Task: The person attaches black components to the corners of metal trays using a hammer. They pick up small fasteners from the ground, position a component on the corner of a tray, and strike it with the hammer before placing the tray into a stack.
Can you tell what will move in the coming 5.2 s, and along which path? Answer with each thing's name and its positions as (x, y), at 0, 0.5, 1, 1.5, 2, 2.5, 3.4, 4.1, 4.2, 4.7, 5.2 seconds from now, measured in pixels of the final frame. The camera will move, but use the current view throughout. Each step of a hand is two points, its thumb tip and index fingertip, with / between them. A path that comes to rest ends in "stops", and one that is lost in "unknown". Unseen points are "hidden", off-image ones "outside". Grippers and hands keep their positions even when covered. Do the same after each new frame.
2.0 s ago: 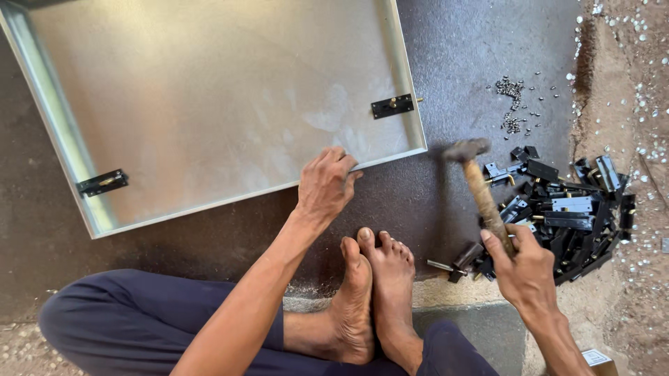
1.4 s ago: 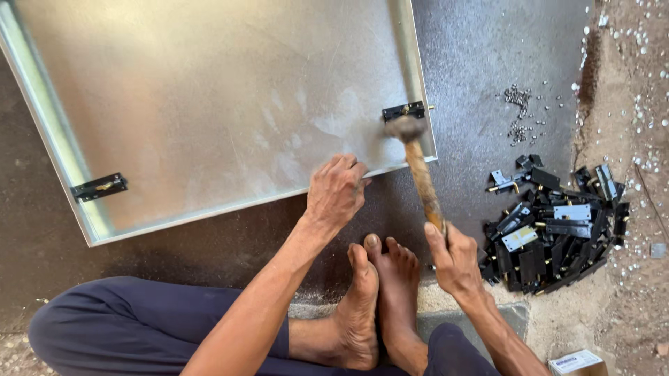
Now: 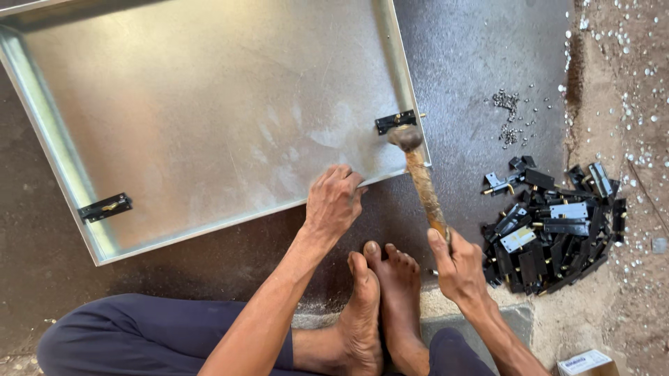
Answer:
metal tray with two black latches: (217, 115) (218, 112) (218, 112) (218, 112) (218, 112) (207, 138) outside outside stops
shallow metal tray: hidden hidden hidden hidden hidden hidden outside outside outside (294, 100) (232, 140)
wooden-handled hammer: (422, 186) (422, 188) (433, 170) (555, 171) (462, 195) (471, 176) stops
left hand: (363, 189)/(357, 184) (375, 148)/(372, 143) (375, 116)/(361, 106) (367, 119)/(358, 107) (388, 131)/(356, 126) (277, 227)/(300, 240) outside/(13, 251) outside (61, 164)/(67, 152) (210, 199)/(230, 189) (327, 234)/(306, 225)
right hand: (434, 231)/(437, 249) (433, 229)/(438, 245) (450, 221)/(448, 245) (490, 223)/(473, 223) (468, 238)/(476, 246) (358, 222)/(358, 209) (46, 217)/(45, 201) outside outside (326, 225)/(299, 207) (511, 182)/(526, 148)

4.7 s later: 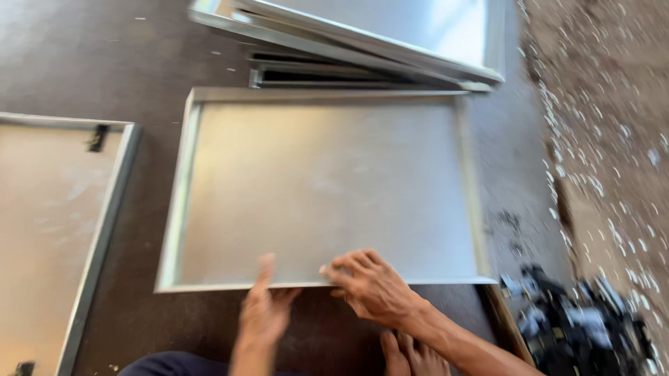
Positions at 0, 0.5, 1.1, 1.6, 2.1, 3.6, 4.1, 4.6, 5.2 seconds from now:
shallow metal tray: (329, 190) (277, 226) (289, 206) stops
wooden-handled hammer: (506, 319) (506, 319) (506, 319) (506, 319) (506, 319) (446, 189) (426, 177) (474, 165) (471, 210)
black latch with brass pin: hidden hidden hidden (374, 169) (381, 161) (393, 161) (393, 166) (391, 152) (391, 152)
thin steel punch: (459, 360) (459, 360) (459, 360) (459, 360) (459, 360) (459, 360) (459, 360) (459, 360) (420, 238)
left hand: (263, 264)/(276, 261) (349, 310)/(330, 302) (378, 212)/(386, 193) (364, 185)/(364, 171) (370, 178)/(371, 170) (386, 177)/(384, 171) (386, 178)/(384, 176) (417, 220)/(424, 215) (439, 269)/(442, 254)
right hand: (348, 290)/(328, 271) (509, 269)/(513, 239) (478, 206)/(485, 193) (478, 186)/(480, 187) (400, 165)/(395, 157) (457, 238)/(458, 241) (438, 215)/(440, 235) (487, 213)/(485, 237) (482, 249)/(489, 276)

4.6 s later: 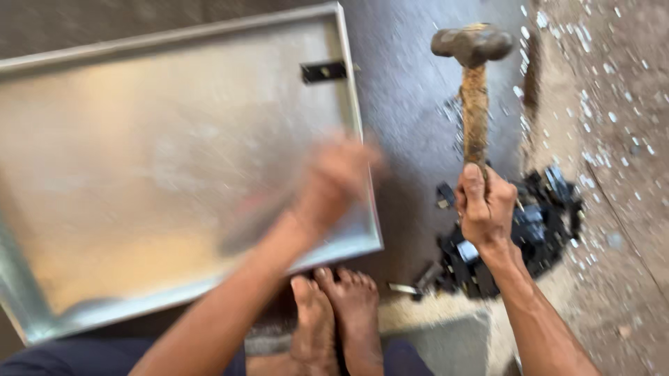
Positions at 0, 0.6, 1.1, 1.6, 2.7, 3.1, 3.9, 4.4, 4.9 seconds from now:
wooden-handled hammer: (475, 110) (450, 161) (427, 144) (409, 101) (432, 164) (419, 164) (487, 39) (426, 187) (432, 235)
thin steel punch: (402, 288) (373, 171) (341, 44) (344, 62) hidden hidden (441, 208) stops
thick dark metal cylinder: (426, 277) (426, 277) (426, 277) (426, 277) (353, 100) (338, 39) (329, 29) (336, 85) (468, 131)
left hand: (374, 173)/(385, 166) (396, 248)/(404, 217) (340, 59)/(347, 36) (334, 61)/(344, 42) (367, 116)/(358, 90) (339, 55)/(340, 24) (326, 46)/(333, 12) (327, 82)/(337, 62) (336, 73)/(325, 59)
right hand: (475, 170)/(464, 195) (457, 201)/(458, 228) (444, 192)/(438, 216) (434, 162)/(435, 185) (445, 203)/(447, 230) (436, 206)/(441, 236) (458, 139)/(443, 166) (441, 225)/(449, 225) (494, 122)/(495, 110)

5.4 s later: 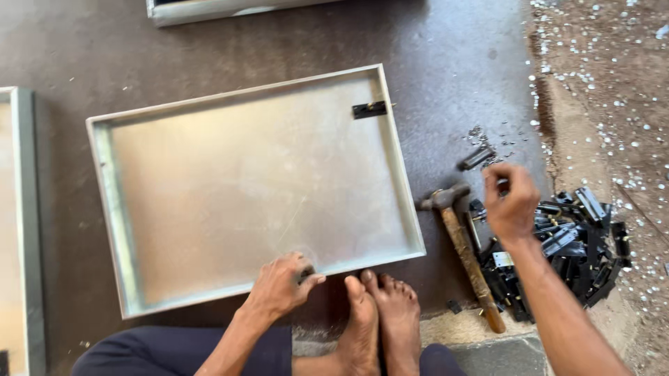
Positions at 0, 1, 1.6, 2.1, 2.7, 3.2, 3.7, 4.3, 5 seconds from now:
shallow metal tray: (256, 190) (281, 187) (274, 187) stops
wooden-handled hammer: (465, 254) (470, 243) (454, 177) (416, 149) (415, 142) (402, 137) (417, 112) (445, 114) (426, 158)
left hand: (325, 278)/(308, 273) (340, 276)/(329, 277) (374, 107)/(358, 63) (382, 111)/(359, 76) (379, 118)/(357, 76) (380, 115)/(357, 65) (380, 109)/(357, 56) (380, 111)/(357, 62) (379, 114)/(360, 68)
right hand: (484, 172)/(492, 171) (464, 249)/(488, 248) (467, 225)/(480, 213) (439, 198)/(441, 224) (435, 200)/(435, 218) (435, 194)/(440, 223) (451, 179)/(441, 199) (454, 171)/(445, 196) (459, 218)/(455, 243)

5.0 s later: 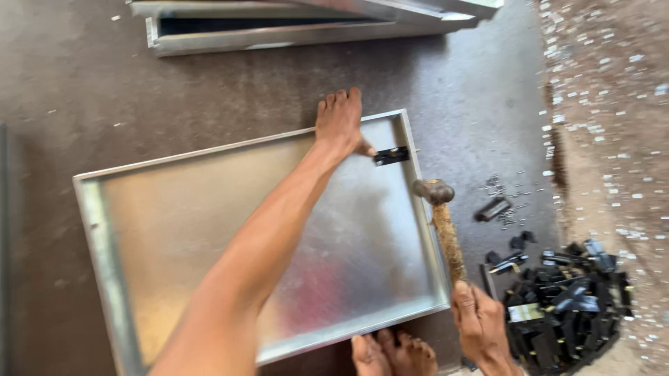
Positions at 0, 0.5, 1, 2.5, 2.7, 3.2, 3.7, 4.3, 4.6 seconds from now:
shallow metal tray: (261, 245) (261, 245) (343, 196) (188, 247) stops
wooden-handled hammer: (446, 232) (475, 198) (492, 283) stops
black latch with brass pin: hidden hidden hidden (500, 284) (444, 267) (308, 227) (324, 224) (333, 223) (343, 217)
left hand: (376, 153)/(355, 100) (372, 188)/(348, 172) (387, 276)/(334, 205) (404, 331)/(396, 311) (419, 324)/(406, 292) (308, 244)/(307, 223) (317, 233)/(323, 225) (327, 238)/(322, 224) (335, 234)/(330, 221)
right hand: (465, 275)/(458, 298) (490, 229)/(499, 222) (413, 272)/(422, 245) (494, 293)/(497, 284) (462, 279)/(461, 272) (487, 194)/(490, 192) (382, 231)/(385, 215) (346, 240)/(356, 241) (355, 231)/(364, 230)

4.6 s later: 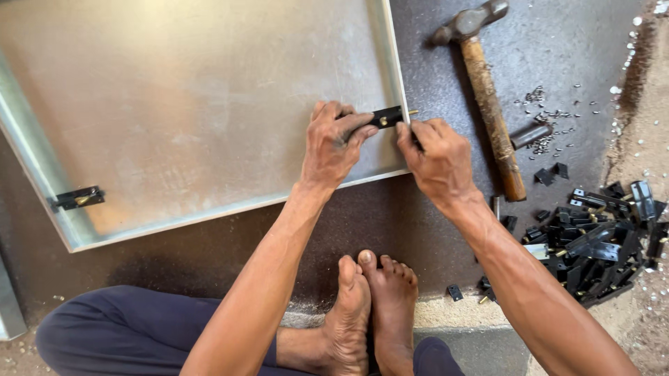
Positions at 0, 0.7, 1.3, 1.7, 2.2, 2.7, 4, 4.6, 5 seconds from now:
wooden-handled hammer: (487, 102) (485, 148) (430, 155) (470, 68) (468, 83) (621, 163) (476, 172) (528, 244) (478, 204)
black latch with brass pin: (385, 118) (392, 122) (392, 119) (394, 116) (393, 117) (403, 111) stops
thin steel punch: (495, 208) (495, 208) (495, 208) (495, 208) (495, 208) (505, 215) (421, 114) (504, 307) (504, 307)
thick dark metal cylinder: (530, 135) (530, 135) (530, 135) (530, 135) (530, 135) (530, 135) (530, 135) (579, 119) (405, 86)
left hand: (375, 134)/(370, 117) (380, 132)/(378, 120) (382, 127)/(380, 122) (381, 126)/(380, 116) (378, 129)/(379, 112) (477, 208)/(491, 205) (405, 100)/(416, 92) (555, 132)/(554, 114) (401, 93)/(417, 72)
right hand: (400, 131)/(411, 132) (484, 208)/(474, 215) (450, 206)/(452, 229) (414, 149)/(436, 142) (433, 154)/(446, 161) (582, 230)/(567, 240) (493, 230)/(498, 253) (520, 282)/(508, 293) (482, 244)/(480, 269)

